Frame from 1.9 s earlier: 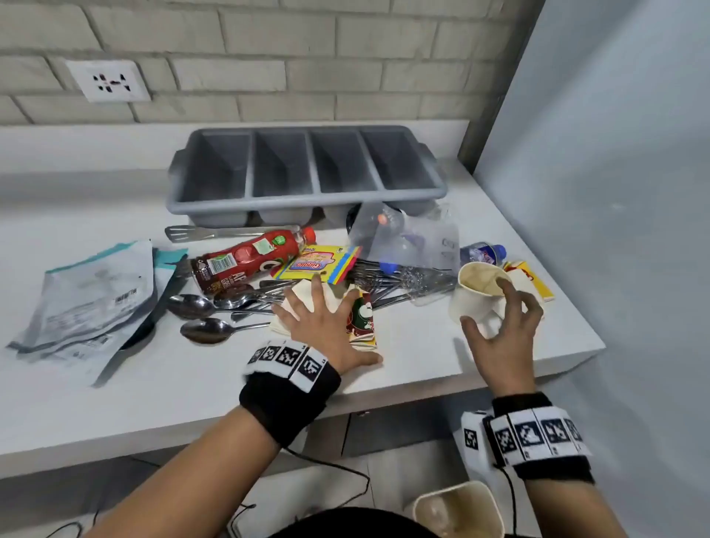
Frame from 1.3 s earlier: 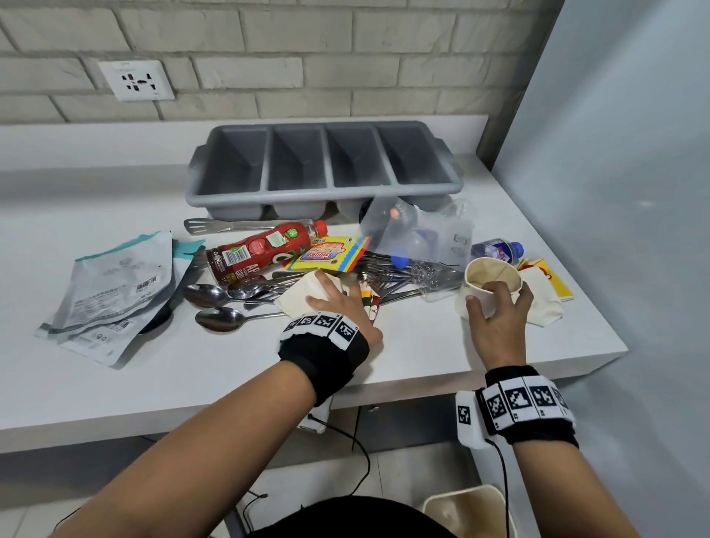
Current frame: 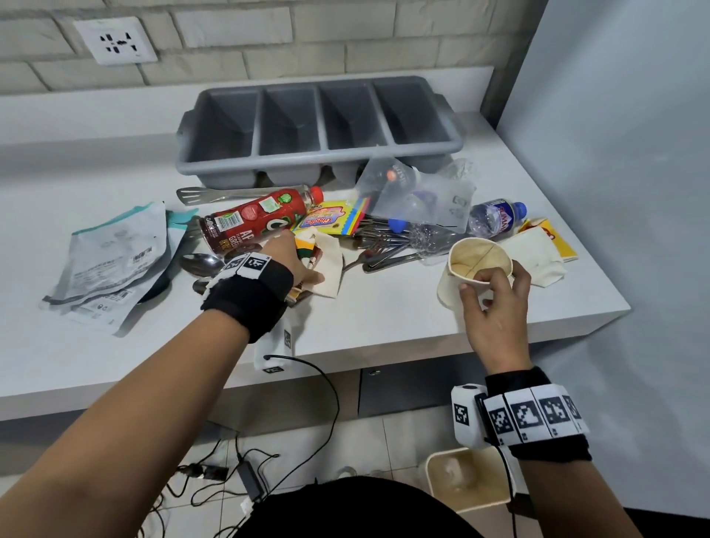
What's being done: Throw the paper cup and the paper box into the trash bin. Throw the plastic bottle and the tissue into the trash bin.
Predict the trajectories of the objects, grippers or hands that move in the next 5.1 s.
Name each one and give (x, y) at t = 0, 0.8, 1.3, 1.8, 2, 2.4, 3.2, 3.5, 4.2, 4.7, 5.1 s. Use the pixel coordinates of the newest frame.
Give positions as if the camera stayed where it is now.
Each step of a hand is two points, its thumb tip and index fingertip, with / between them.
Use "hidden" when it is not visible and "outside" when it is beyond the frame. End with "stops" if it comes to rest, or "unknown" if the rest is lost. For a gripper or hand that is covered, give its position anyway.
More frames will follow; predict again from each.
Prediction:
white paper cup: (476, 268) (531, 468) (478, 490) (467, 480) (467, 480) (467, 480) (467, 480) (467, 480) (467, 480) hidden hidden
flattened printed paper box: (315, 263) (478, 409) (452, 457) (452, 475) (452, 475) (452, 475) (452, 475) (452, 475) (452, 475) hidden hidden
clear water bottle with blue cap: (468, 226) (468, 226) (468, 226) (468, 226) (468, 226) (468, 226) (496, 214) (492, 204) (577, 370) (467, 459) (460, 469)
white tissue with yellow packet: (539, 252) (539, 252) (539, 252) (539, 252) (539, 252) (539, 252) (525, 254) (533, 253) (649, 388) (509, 497) (478, 491)
left hand: (323, 277)/(290, 244) (477, 411)/(477, 394) (462, 460)/(458, 449) (470, 472)/(467, 467) (492, 463)/(493, 460) (559, 394)/(562, 387) (497, 231)/(490, 205) (488, 232)/(486, 193) (606, 404)/(604, 344) (501, 471)/(478, 449) (464, 478)/(460, 458)
right hand: (463, 285)/(468, 278) (519, 471)/(532, 479) (483, 492)/(492, 494) (495, 503)/(501, 499) (516, 491)/(520, 485) (557, 431)/(558, 418) (529, 252)/(564, 222) (537, 259)/(571, 239) (641, 416)/(657, 397) (512, 513)/(520, 511) (480, 500)/(486, 502)

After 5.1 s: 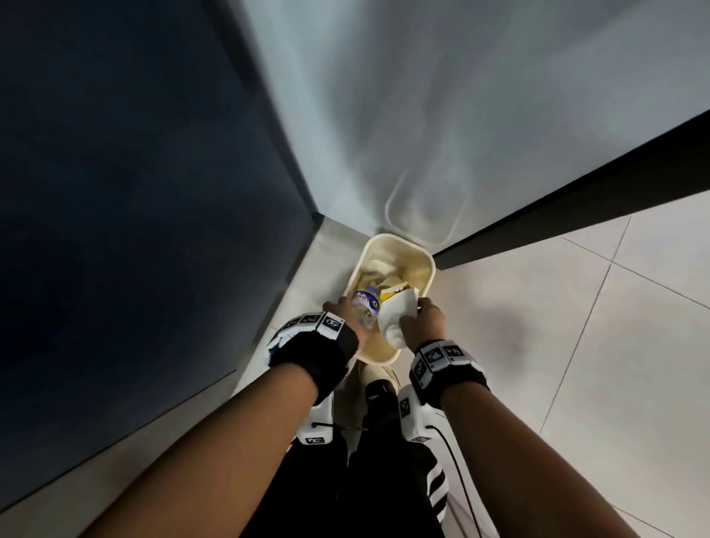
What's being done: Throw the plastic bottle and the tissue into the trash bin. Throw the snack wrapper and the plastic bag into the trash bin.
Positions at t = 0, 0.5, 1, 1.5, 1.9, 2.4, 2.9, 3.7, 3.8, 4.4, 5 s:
clear water bottle with blue cap: (364, 307) (376, 280) stops
yellow striped snack wrapper: hidden hidden hidden hidden hidden hidden hidden (333, 299) (354, 297) (356, 313) (356, 313)
clear plastic bag: hidden hidden hidden hidden hidden hidden hidden (409, 286) (400, 293) (384, 300) (384, 300)
right hand: (407, 320)/(414, 309) (415, 307)/(413, 300) (299, 357)/(293, 252) unknown

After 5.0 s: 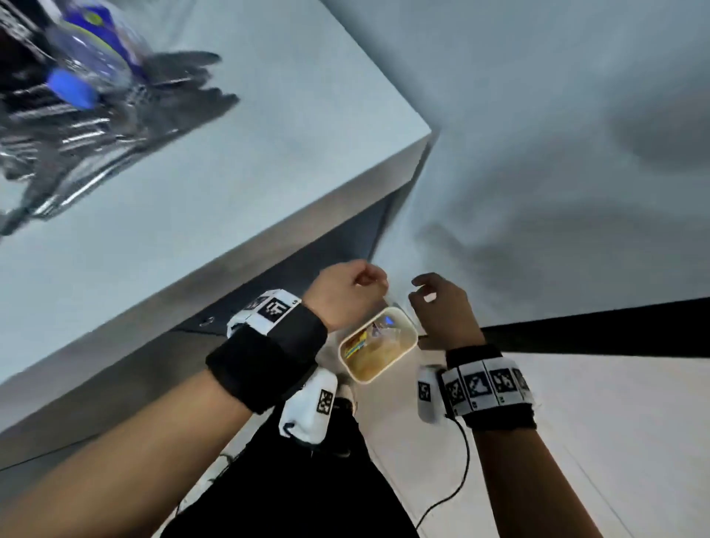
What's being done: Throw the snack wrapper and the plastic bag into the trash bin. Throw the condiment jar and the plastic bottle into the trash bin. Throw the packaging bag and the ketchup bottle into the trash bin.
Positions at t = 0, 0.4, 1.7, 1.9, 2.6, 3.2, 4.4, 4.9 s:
black Bistro jar: outside outside outside (142, 94) (364, 339) (369, 341) (147, 492) hidden
clear water bottle with blue cap: (98, 47) (98, 47) outside (316, 120) (387, 359) (387, 347) (244, 436) hidden
left hand: (384, 282)/(390, 280) outside (6, 58)/outside (187, 204)/(182, 92) (360, 356)/(358, 327) (363, 344)/(367, 331) outside outside
right hand: (412, 294)/(408, 283) (351, 109)/(343, 92) (119, 25)/outside (324, 194)/(367, 124) (375, 362)/(396, 349) (376, 360)/(377, 355) (84, 209)/(79, 197) outside

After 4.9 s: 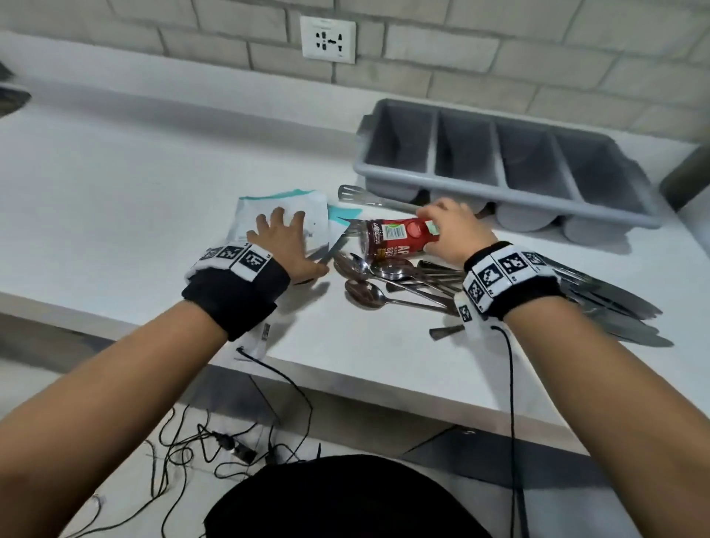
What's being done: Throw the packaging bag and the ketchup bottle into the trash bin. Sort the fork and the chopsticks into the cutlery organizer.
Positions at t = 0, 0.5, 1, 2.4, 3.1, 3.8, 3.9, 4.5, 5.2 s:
white and teal packaging bag: (283, 222) (280, 223) (305, 182) outside outside outside outside outside outside
red labeled bottle: (408, 236) (406, 236) (426, 214) outside outside stops
metal tongs: (383, 202) (383, 202) (376, 213) hidden hidden hidden hidden hidden (400, 217)
left hand: (325, 268)/(295, 218) (312, 271)/(293, 240) (273, 196)/(290, 181) outside outside outside outside outside (643, 376)/(640, 366)
right hand: (418, 245)/(414, 210) (410, 256)/(404, 214) (435, 240)/(436, 191) outside outside outside outside outside outside

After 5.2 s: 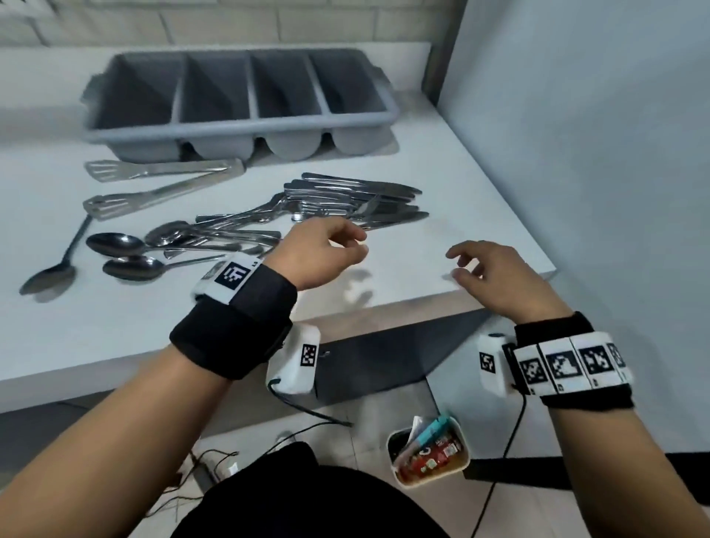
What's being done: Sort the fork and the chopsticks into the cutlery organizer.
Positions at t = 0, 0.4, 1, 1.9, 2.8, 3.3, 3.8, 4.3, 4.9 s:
bunch of metal forks: (266, 211) (294, 206) (298, 203) (255, 140) (270, 140) (210, 118) (201, 150) (244, 107) (267, 139)
bunch of metal table knives: (357, 197) (357, 197) (357, 197) (357, 197) (357, 197) (357, 197) (357, 197) (357, 197) (331, 193)
left hand: (360, 243)/(364, 236) (293, 231)/(294, 225) (286, 230)/(283, 236) (263, 159)/(267, 168) (274, 162)/(270, 167) (205, 144)/(218, 147) (203, 171)/(209, 179) (255, 136)/(261, 148) (270, 168)/(280, 174)
right hand: (450, 266)/(440, 253) (370, 198)/(358, 193) (375, 197)/(371, 199) (308, 166)/(328, 128) (300, 113)/(306, 119) (278, 185)/(283, 186) (284, 163)/(274, 163) (292, 97)/(282, 95) (355, 220)/(353, 198)

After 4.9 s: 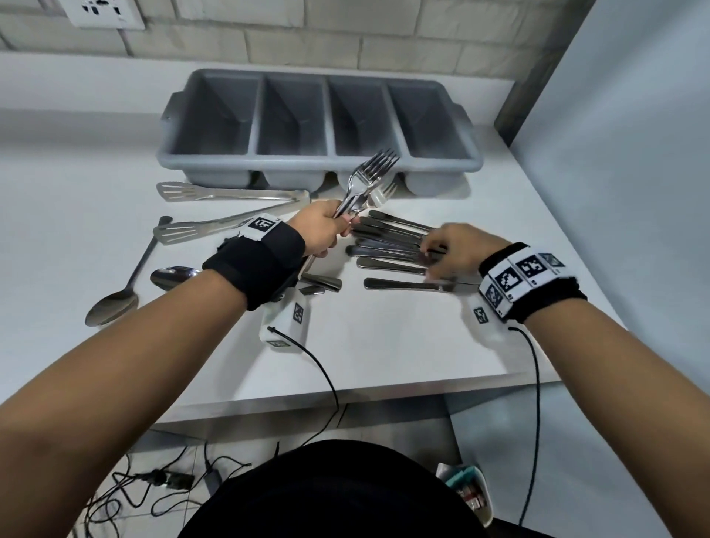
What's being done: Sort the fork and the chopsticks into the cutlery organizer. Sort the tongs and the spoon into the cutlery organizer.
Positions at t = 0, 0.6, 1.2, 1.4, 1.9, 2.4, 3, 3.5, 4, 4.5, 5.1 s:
bunch of metal forks: (355, 193) (362, 207) (358, 200) (352, 192) (290, 141) (216, 102) (243, 146) (238, 130) stops
bunch of metal table knives: (405, 246) (414, 251) (419, 242) (419, 238) (410, 211) (302, 65) (270, 75) (284, 105) (285, 123) (281, 132) (281, 132)
left hand: (347, 215)/(357, 223) (352, 232)/(359, 242) (355, 229)/(362, 241) (355, 221)/(363, 230) (290, 167)/(306, 169) (206, 105)/(214, 99) (233, 84)/(233, 101) (268, 127)/(269, 121) (284, 135)/(290, 146) (260, 122)/(271, 118) (201, 244)/(200, 186)
right hand: (426, 277)/(424, 250) (436, 277)/(438, 267) (431, 265)/(428, 256) (439, 266)/(436, 253) (432, 226)/(429, 228) (324, 112)/(317, 121) (288, 107)/(275, 107) (297, 131)/(286, 126) (303, 140)/(293, 131) (300, 117)/(305, 105) (270, 301)/(273, 263)

